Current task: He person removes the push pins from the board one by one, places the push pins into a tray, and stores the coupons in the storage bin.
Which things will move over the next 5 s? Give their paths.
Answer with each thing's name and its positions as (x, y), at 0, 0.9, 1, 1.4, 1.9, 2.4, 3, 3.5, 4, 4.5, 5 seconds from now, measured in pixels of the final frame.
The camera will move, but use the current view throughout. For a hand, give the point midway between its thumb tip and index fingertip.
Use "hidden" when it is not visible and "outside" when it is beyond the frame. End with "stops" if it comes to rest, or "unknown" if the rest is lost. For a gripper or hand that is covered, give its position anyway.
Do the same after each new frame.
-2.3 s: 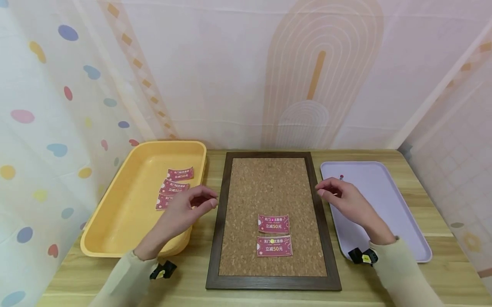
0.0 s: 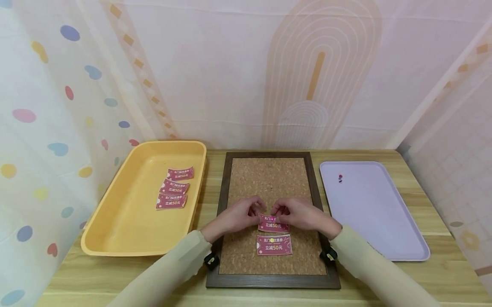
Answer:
pink coupon: (274, 224) (274, 224) (274, 224) (274, 224) (272, 224) (273, 224) (273, 225) (272, 224) (268, 221) (254, 218) (227, 209)
pink push pin: (272, 218) (271, 218) (271, 218) (271, 218) (272, 218) (272, 218) (273, 219) (275, 216) (279, 210) (289, 204) (306, 197)
left hand: (252, 214) (251, 221) (251, 221) (250, 222) (250, 222) (251, 223) (251, 221) (250, 218) (247, 213) (232, 210) (205, 203)
right hand: (264, 216) (262, 218) (262, 218) (263, 218) (263, 218) (264, 218) (264, 220) (265, 216) (269, 208) (280, 203) (296, 197)

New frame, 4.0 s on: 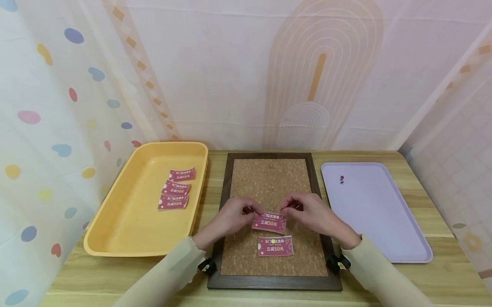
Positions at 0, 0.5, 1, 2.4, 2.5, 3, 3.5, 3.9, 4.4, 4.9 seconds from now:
pink coupon: (269, 222) (255, 219) (228, 210) (168, 204) (166, 205) (164, 211) (167, 219) stops
pink push pin: (281, 211) (291, 205) (307, 198) (351, 190) (352, 191) (355, 196) (353, 202) stops
left hand: (248, 214) (233, 212) (206, 204) (146, 198) (144, 200) (143, 208) (147, 214) (148, 217) (148, 215) (154, 203)
right hand: (270, 210) (281, 205) (297, 198) (340, 190) (341, 191) (344, 195) (342, 201) (340, 204) stops

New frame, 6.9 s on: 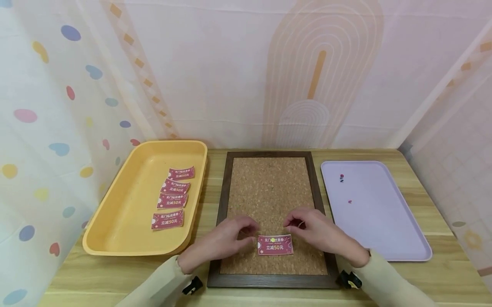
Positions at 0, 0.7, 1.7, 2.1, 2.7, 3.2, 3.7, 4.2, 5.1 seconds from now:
pink coupon: (275, 245) (275, 245) (275, 245) (275, 246) (275, 246) (275, 246) (275, 247) (275, 246) (267, 234)
yellow push pin: (273, 240) (273, 240) (273, 239) (273, 239) (273, 239) (272, 240) (273, 239) (277, 234) (298, 211)
left hand: (245, 233) (249, 233) (251, 241) (251, 240) (251, 241) (252, 240) (252, 240) (252, 241) (243, 229)
right hand: (274, 226) (263, 237) (263, 238) (263, 239) (264, 238) (263, 239) (263, 239) (269, 233) (288, 210)

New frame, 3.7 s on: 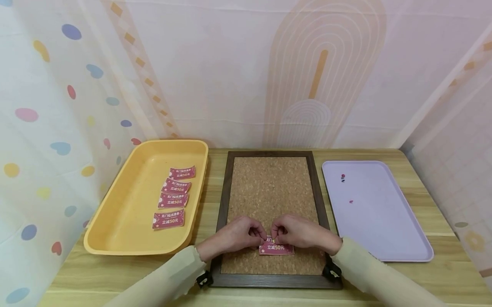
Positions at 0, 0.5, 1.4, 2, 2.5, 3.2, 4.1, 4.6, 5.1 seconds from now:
pink coupon: (276, 246) (276, 246) (268, 233) (247, 217) (217, 195) (180, 189) (172, 200) (171, 206) (170, 208)
yellow push pin: (274, 239) (278, 234) (299, 211) (315, 203) (334, 194) (353, 189) (353, 190) (350, 190) (349, 191)
left hand: (253, 240) (253, 241) (244, 228) (223, 210) (191, 192) (159, 184) (151, 194) (150, 202) (150, 205)
right hand: (264, 239) (270, 232) (289, 210) (305, 204) (323, 196) (342, 188) (342, 189) (340, 190) (338, 191)

